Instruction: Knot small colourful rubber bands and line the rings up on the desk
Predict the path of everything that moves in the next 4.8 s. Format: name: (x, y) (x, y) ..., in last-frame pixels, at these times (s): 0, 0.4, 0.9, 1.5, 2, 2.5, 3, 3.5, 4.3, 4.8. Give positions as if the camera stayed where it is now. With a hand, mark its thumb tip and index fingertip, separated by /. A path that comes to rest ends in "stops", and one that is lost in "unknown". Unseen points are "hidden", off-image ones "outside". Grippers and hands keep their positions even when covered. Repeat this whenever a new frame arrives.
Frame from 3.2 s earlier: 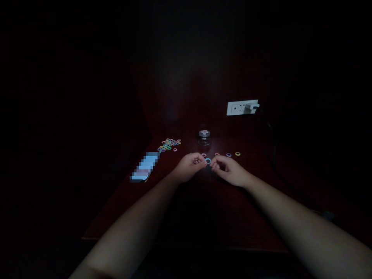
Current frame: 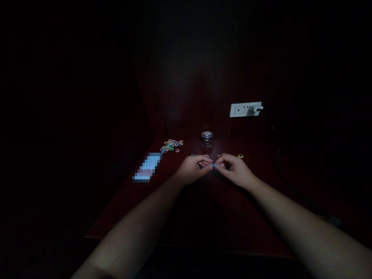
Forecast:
light blue rubber band: (213, 165) (214, 165) (214, 165) (214, 166) (214, 166) (214, 167) (214, 167) (214, 167) (214, 165) (201, 158)
left hand: (213, 168)/(213, 163) (213, 168)/(212, 166) (214, 168)/(211, 167) (215, 169)/(211, 168) (213, 168)/(212, 168) (214, 169)/(213, 168) (214, 170)/(212, 166) (214, 169)/(216, 164) (214, 167)/(213, 162) (199, 159)/(201, 157)

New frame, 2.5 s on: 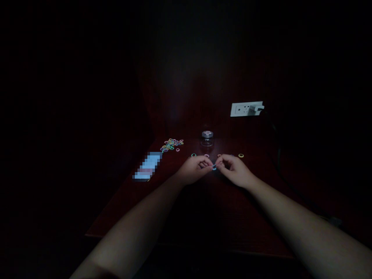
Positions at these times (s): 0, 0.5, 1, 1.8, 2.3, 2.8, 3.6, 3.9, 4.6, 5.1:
light blue rubber band: (214, 167) (214, 167) (214, 167) (214, 165) (201, 158) (185, 156) hidden hidden (213, 167) (213, 165)
left hand: (214, 168)/(213, 168) (214, 169)/(212, 165) (214, 169)/(216, 164) (214, 167)/(214, 162) (199, 159)/(202, 156) (183, 158)/(185, 157) (189, 162)/(191, 155) (185, 159)/(187, 159) (213, 168)/(212, 167) (209, 166)/(210, 168)

